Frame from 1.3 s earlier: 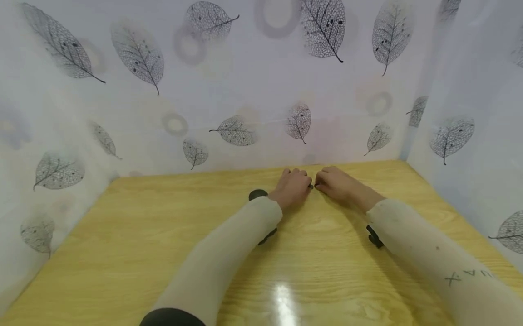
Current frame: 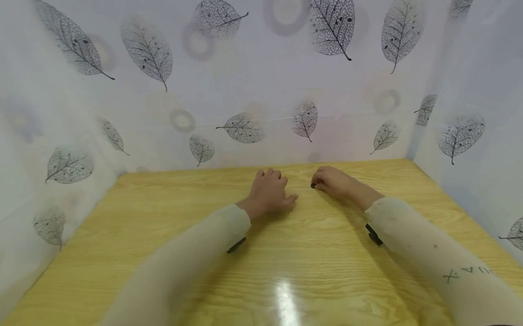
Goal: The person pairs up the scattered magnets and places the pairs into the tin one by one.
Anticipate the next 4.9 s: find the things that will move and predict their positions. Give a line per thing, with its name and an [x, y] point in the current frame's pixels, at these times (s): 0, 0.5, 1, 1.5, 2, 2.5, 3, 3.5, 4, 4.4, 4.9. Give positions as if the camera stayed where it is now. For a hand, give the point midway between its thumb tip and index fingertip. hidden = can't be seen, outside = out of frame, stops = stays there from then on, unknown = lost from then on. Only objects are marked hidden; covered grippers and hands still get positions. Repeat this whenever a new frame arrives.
small dark magnet pair: [313, 186] [314, 185] [314, 185] [314, 186] [312, 183] [308, 183] [301, 186] [296, 186] [287, 186] [279, 185] [274, 188]
left hand: [289, 191] [274, 194] [261, 198] [259, 196] [262, 197] stops
right hand: [314, 185] [315, 185] [315, 184] [316, 183] [315, 183] [310, 183] [303, 185] [298, 186] [288, 186] [281, 184] [273, 188]

